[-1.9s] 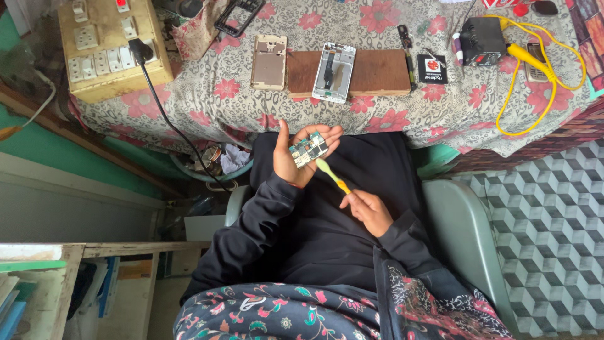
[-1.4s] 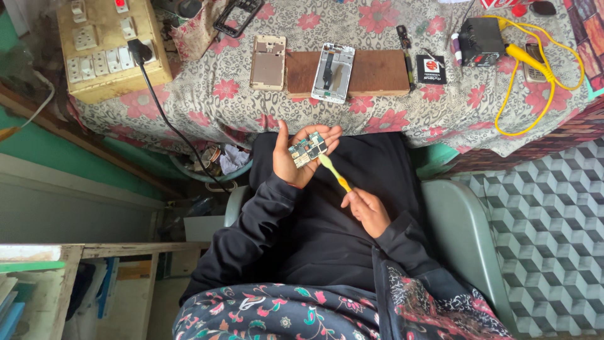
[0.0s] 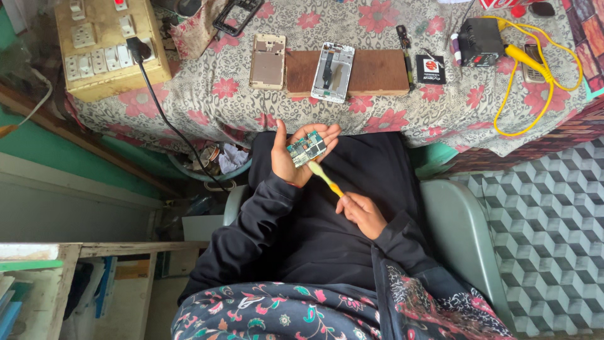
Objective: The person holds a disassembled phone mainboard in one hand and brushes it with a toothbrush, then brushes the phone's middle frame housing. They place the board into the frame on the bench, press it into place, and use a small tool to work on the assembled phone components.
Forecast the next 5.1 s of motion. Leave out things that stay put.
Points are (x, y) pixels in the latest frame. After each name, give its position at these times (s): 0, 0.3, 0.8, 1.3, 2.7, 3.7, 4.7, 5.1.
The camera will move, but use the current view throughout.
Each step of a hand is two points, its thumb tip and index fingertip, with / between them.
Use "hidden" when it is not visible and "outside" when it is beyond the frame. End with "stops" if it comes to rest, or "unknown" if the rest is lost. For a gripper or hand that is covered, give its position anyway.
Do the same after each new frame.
green phone mainboard: (307, 148) (306, 148) (310, 151) (312, 154) (321, 159) (320, 157) (314, 152) (313, 152)
left hand: (276, 120)/(323, 127) (275, 120)/(324, 126) (280, 122)/(328, 130) (282, 124)/(331, 134) (293, 127)/(341, 139) (293, 126)/(341, 139) (285, 123)/(334, 134) (281, 122)/(331, 131)
right hand: (345, 198)/(342, 212) (348, 193)/(343, 207) (333, 203)/(331, 216) (336, 197)/(332, 211) (341, 195)/(335, 212) (343, 192)/(336, 207) (346, 191)/(338, 206) (339, 195)/(334, 211)

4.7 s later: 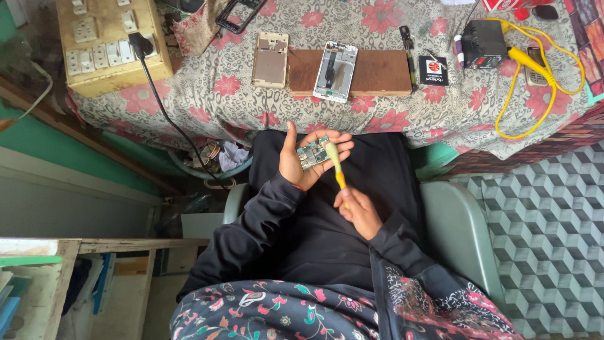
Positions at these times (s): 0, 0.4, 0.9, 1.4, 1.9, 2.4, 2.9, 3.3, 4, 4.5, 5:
green phone mainboard: (314, 152) (314, 151) (311, 151) (317, 154) (314, 151) (309, 147) (308, 147) (305, 145) (321, 141) stops
yellow toothbrush: (341, 178) (332, 183) (339, 179) (327, 180) (341, 173) (320, 188) (339, 175) (355, 166) (350, 168) stops
left hand: (286, 122)/(336, 134) (282, 121)/(332, 131) (281, 120)/(331, 130) (287, 123)/(337, 135) (284, 121)/(335, 132) (277, 118)/(327, 126) (274, 118)/(326, 125) (294, 135)/(317, 115) (320, 135)/(320, 127) (315, 133)/(321, 126) (309, 128)/(329, 125)
right hand: (346, 191)/(338, 206) (339, 196)/(334, 211) (344, 191)/(338, 205) (334, 190)/(329, 205) (346, 185)/(337, 199) (328, 200)/(326, 215) (343, 189)/(336, 202) (357, 180)/(346, 193) (352, 181)/(342, 192) stops

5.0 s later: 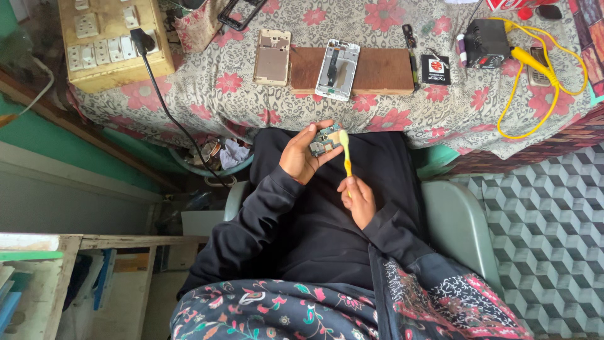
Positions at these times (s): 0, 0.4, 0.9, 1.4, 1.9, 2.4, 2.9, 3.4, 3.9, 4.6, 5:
green phone mainboard: (325, 141) (328, 144) (330, 145) (331, 145) (328, 140) (306, 129) (296, 70) stops
yellow toothbrush: (348, 167) (347, 167) (343, 170) (334, 174) (352, 166) (372, 157) (370, 155) (366, 154) (362, 154) stops
left hand: (311, 126)/(331, 123) (312, 127)/(334, 127) (311, 127)/(336, 128) (314, 131)/(336, 128) (309, 126)/(332, 123) (295, 128)/(304, 115) (297, 67)/(277, 45) (298, 52)/(283, 32) (296, 68)/(281, 35) (321, 113)/(331, 82) (324, 125)/(329, 95)
right hand: (352, 179)/(342, 190) (351, 180)/(341, 191) (346, 182)/(338, 194) (339, 185)/(333, 199) (355, 179)/(344, 190) (372, 168)/(358, 179) (369, 168)/(356, 178) (365, 167)/(352, 178) (361, 167)/(349, 178) (357, 169)/(345, 179) (356, 170)/(344, 180)

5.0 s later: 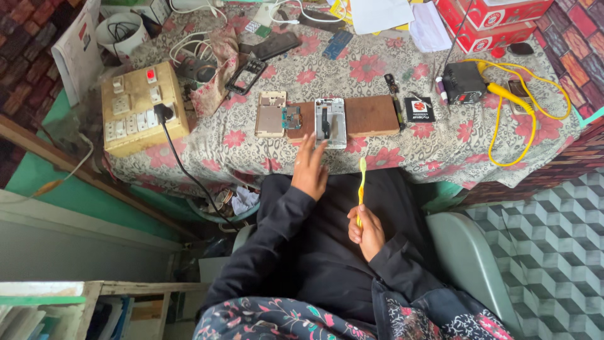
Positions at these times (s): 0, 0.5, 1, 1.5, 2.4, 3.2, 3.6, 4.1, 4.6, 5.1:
yellow toothbrush: (361, 192) (360, 194) (348, 202) (363, 200) (372, 195) (382, 185) (374, 198) (372, 221) (381, 213) (359, 217)
white phone middle frame: (330, 123) (332, 121) (323, 161) (341, 191) (345, 191) (334, 182) (330, 180) (331, 182) (327, 177) (327, 178)
left hand: (324, 166)/(326, 139) (332, 130)/(337, 138) (326, 187)/(325, 168) (331, 217)/(340, 193) (337, 201)/(347, 195) (327, 193)/(338, 186) (324, 193)/(334, 185) (325, 194)/(334, 186) (322, 190)/(331, 182) (323, 192)/(331, 181)
right hand: (362, 206)/(351, 218) (362, 207)/(351, 218) (351, 214)/(341, 223) (375, 215)/(373, 208) (388, 208)/(386, 198) (394, 202)/(392, 191) (390, 212)/(388, 201) (393, 228)/(386, 218) (401, 220)/(396, 210) (379, 224)/(374, 214)

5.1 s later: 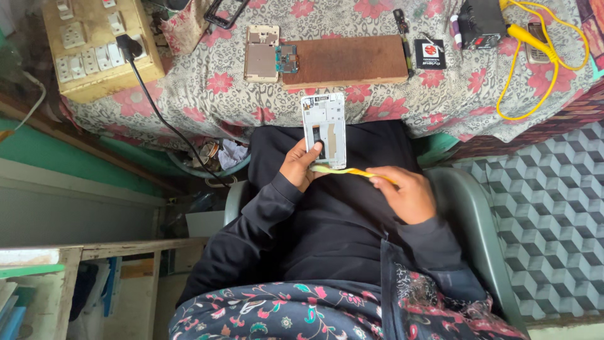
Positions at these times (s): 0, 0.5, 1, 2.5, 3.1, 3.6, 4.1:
yellow toothbrush: (355, 172) (360, 168) (361, 140) (402, 119) (380, 148) (363, 180) (480, 306)
white phone middle frame: (324, 131) (336, 139) (335, 143) (331, 139) (328, 139) (316, 133) (313, 136)
left hand: (317, 146)/(326, 135) (328, 154)/(336, 146) (331, 161)/(335, 145) (327, 157)/(331, 142) (323, 157)/(326, 140) (310, 143)/(318, 139) (308, 144)/(315, 141)
right hand: (375, 180)/(371, 169) (378, 173)/(376, 163) (383, 147)/(381, 136) (419, 137)/(420, 120) (395, 159)/(393, 149) (382, 187)/(377, 179) (482, 283)/(471, 275)

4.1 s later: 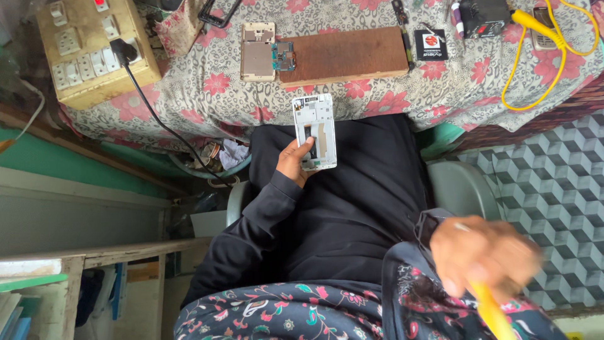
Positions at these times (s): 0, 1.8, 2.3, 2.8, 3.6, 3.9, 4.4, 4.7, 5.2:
yellow toothbrush: (487, 304) (376, 135) (377, 136) (368, 141) (345, 140) (342, 142) (341, 138) (342, 137) (356, 130)
white phone middle frame: (314, 132) (343, 134) (343, 134) (337, 140) (326, 128) (328, 132) (334, 135) (328, 129) (321, 119)
right hand: (489, 281)/(477, 272) (353, 146)/(354, 148) (353, 144)/(352, 147) (354, 150)/(348, 150) (346, 157)/(338, 155) (344, 156)/(339, 157) (349, 153)/(342, 155) (351, 150)/(344, 155) (361, 144)/(353, 150)

